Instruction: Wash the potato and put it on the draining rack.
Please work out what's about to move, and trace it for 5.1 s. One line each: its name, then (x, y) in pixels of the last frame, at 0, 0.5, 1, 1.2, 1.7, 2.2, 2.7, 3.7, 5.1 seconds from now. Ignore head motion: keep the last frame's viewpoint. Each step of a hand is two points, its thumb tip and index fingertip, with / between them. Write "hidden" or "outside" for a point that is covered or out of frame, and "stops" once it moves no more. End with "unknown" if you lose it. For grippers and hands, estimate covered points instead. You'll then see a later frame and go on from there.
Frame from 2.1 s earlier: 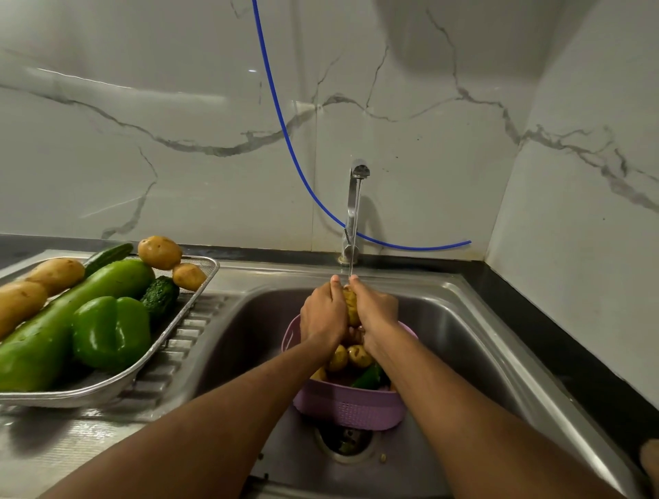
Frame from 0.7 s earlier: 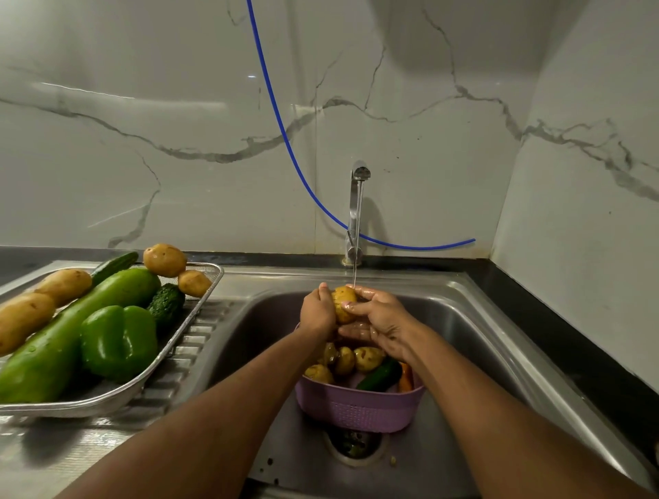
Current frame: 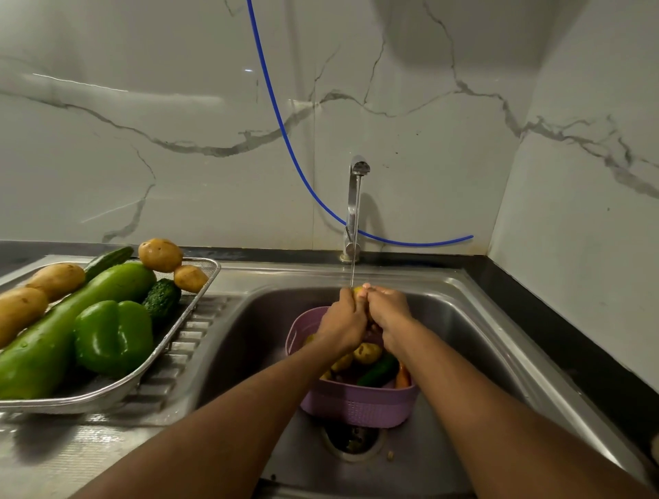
yellow potato: (358, 294) (355, 295) (357, 295) (360, 295) (348, 291) hidden hidden (342, 297) (351, 281)
left hand: (364, 291)/(359, 293) (342, 275)/(363, 300) (336, 284)/(358, 310) (340, 285)/(361, 311) (352, 271)/(352, 296) (356, 281)/(353, 287) (335, 291)/(351, 305) (330, 295)/(348, 311) (334, 272)/(340, 281)
right hand: (364, 287)/(358, 293) (361, 281)/(350, 274) (358, 276)/(359, 285) (370, 273)/(365, 286) (356, 280)/(352, 279) (368, 275)/(351, 296) (347, 281)/(343, 284) (351, 275)/(348, 288) (345, 279)/(344, 266)

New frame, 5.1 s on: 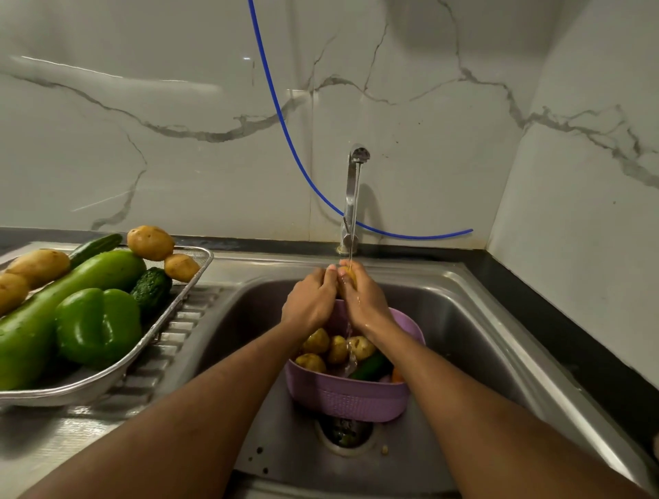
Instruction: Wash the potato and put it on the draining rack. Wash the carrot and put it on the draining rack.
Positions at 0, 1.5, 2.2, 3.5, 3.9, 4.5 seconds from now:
yellow potato: (348, 274) (365, 296) (371, 321) (154, 262) (147, 269) (146, 270)
left hand: (331, 264)/(336, 274) (361, 277)/(364, 284) (361, 298)/(356, 316) (151, 292)/(163, 246) (163, 280)/(176, 241) (331, 366)/(337, 365)
right hand: (341, 271)/(340, 258) (388, 279)/(381, 304) (378, 292)/(381, 320) (362, 317)/(361, 337) (359, 322)/(358, 337) (363, 365)/(369, 367)

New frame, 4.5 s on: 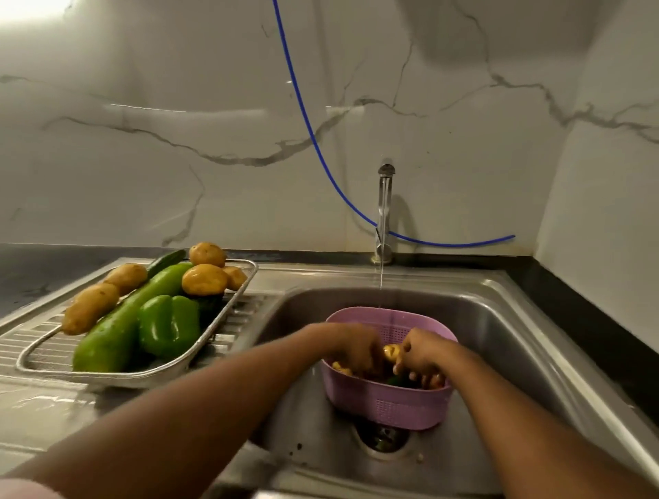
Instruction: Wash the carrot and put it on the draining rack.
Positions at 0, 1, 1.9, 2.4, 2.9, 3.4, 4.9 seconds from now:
small orange carrot: (437, 381) hidden (421, 372) (390, 318) (388, 300) (393, 310) (385, 312)
left hand: (366, 370)/(373, 370) (381, 379)/(382, 371) (375, 347)/(376, 347) (377, 292)/(375, 296) (381, 285)/(390, 294) (382, 289)/(391, 297) (376, 302)/(388, 306)
right hand: (398, 371)/(404, 373) (412, 371)/(408, 352) (400, 349)/(416, 355) (393, 302)/(386, 323) (388, 284)/(374, 311) (391, 295)/(380, 318) (383, 298)/(375, 305)

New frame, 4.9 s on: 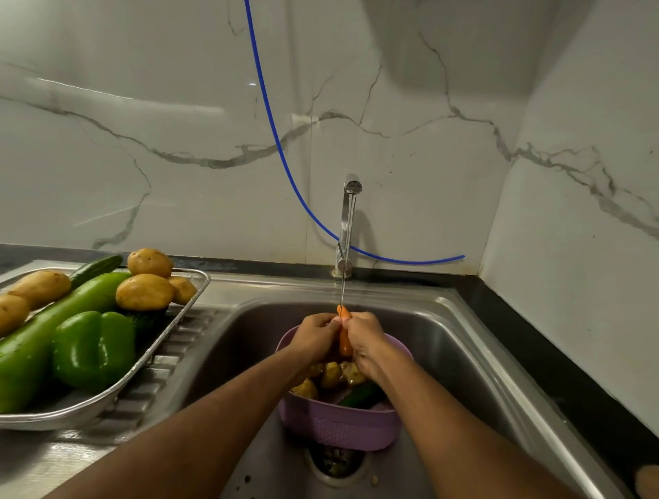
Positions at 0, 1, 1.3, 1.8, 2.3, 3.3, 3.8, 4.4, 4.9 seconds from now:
small orange carrot: (344, 329) (339, 318) (337, 310) (333, 301) (337, 305) (341, 321) (343, 317) (328, 313) (338, 300)
left hand: (335, 318)/(347, 323) (325, 312)/(338, 323) (329, 311)/(343, 313) (324, 297)/(320, 290) (326, 298)/(323, 290) (333, 300)/(344, 309) (339, 301)/(350, 315) (325, 298)/(332, 309) (338, 298)/(338, 296)
right hand: (342, 314)/(333, 321) (335, 315)/(335, 314) (346, 302)/(334, 319) (336, 308)/(334, 301) (341, 313)/(332, 313) (344, 300)/(331, 315) (349, 299)/(327, 316) (335, 306)/(314, 318) (338, 304)/(330, 306)

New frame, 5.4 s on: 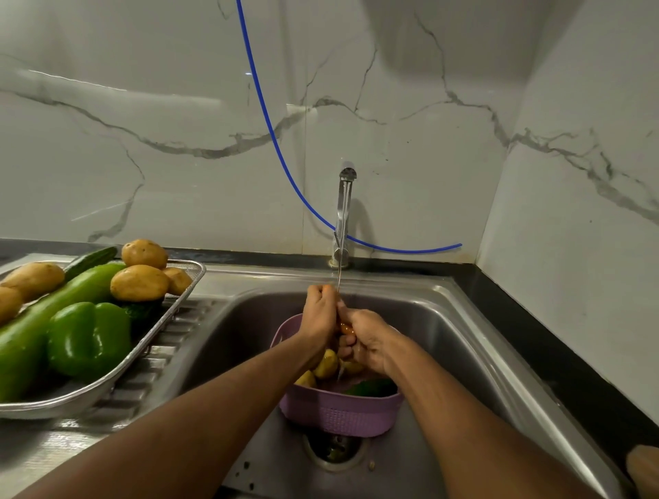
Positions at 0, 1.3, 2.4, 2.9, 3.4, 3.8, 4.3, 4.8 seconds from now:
small orange carrot: (345, 328) (331, 351) (346, 321) (345, 318) (343, 312) (330, 288) (333, 296) (335, 302)
left hand: (332, 291)/(338, 292) (344, 291)/(356, 298) (334, 290)/(345, 292) (337, 289)/(342, 282) (334, 294)/(341, 280) (329, 287)/(327, 273) (327, 290)/(323, 278) (326, 296)/(339, 319)
right hand: (340, 305)/(328, 319) (344, 326)/(329, 318) (349, 309)/(335, 325) (347, 301)/(333, 318) (342, 304)/(328, 310) (333, 297)/(332, 299) (340, 307)/(333, 308) (341, 289)/(334, 292)

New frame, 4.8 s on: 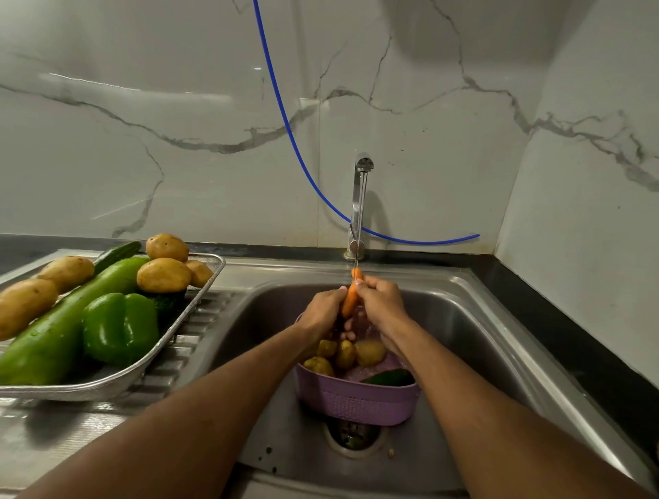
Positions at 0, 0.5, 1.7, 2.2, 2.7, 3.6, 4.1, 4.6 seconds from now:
small orange carrot: (352, 293) (353, 284) (357, 312) (368, 302) (374, 311) hidden hidden (353, 349)
left hand: (343, 288)/(356, 310) (350, 283)/(361, 280) (350, 291)/(344, 317) (356, 284)/(345, 314) (361, 326)/(365, 317) (342, 377)/(341, 370) (334, 380)/(346, 370) (351, 335)/(358, 339)
right hand: (357, 281)/(351, 284) (358, 284)/(340, 293) (364, 296)/(360, 315) (388, 274)/(384, 304) (385, 275)/(372, 316) (364, 387)/(361, 378) (360, 382)/(341, 386) (356, 326)/(351, 325)

